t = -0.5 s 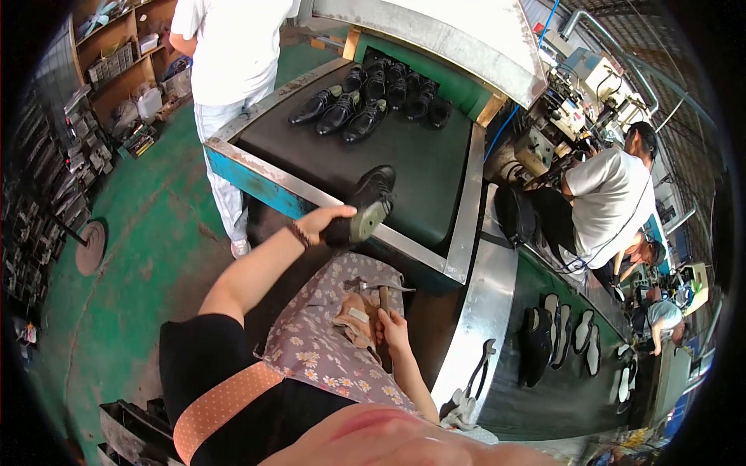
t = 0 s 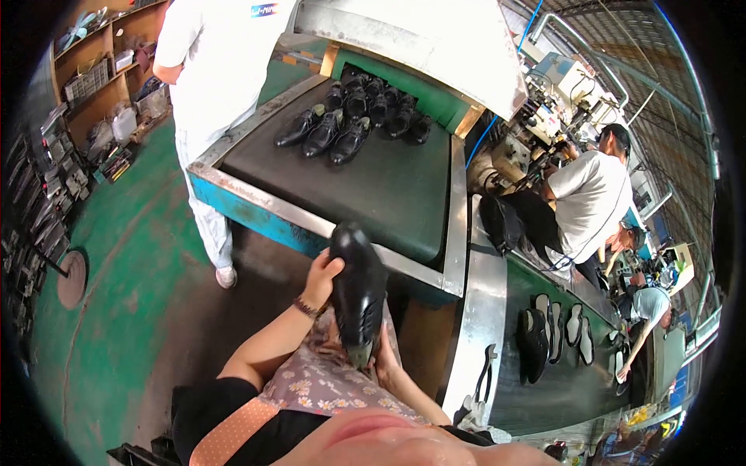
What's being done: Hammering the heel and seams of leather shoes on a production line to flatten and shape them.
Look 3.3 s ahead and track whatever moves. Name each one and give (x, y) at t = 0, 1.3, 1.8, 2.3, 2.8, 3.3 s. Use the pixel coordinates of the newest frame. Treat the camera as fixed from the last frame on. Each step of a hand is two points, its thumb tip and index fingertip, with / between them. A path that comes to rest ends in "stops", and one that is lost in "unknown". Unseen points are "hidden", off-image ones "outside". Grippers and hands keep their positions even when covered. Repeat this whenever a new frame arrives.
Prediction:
black leather shoe on a last: (357, 291) (356, 329) (367, 338) (379, 330) (371, 335) (373, 343)
cobbler's hammer with wooden handle: hidden (402, 295) (413, 313) (467, 309) (408, 328) (398, 327)
left hand: (338, 261)/(348, 248) (323, 337)/(331, 305) (351, 346)/(350, 309) (347, 339)/(363, 312) (352, 342)/(366, 316) (357, 347)/(362, 322)
right hand: (384, 320)/(363, 322) (397, 311)/(403, 302) (401, 327)/(401, 319) (440, 343)/(463, 321) (405, 358)/(409, 335) (403, 354)/(402, 330)

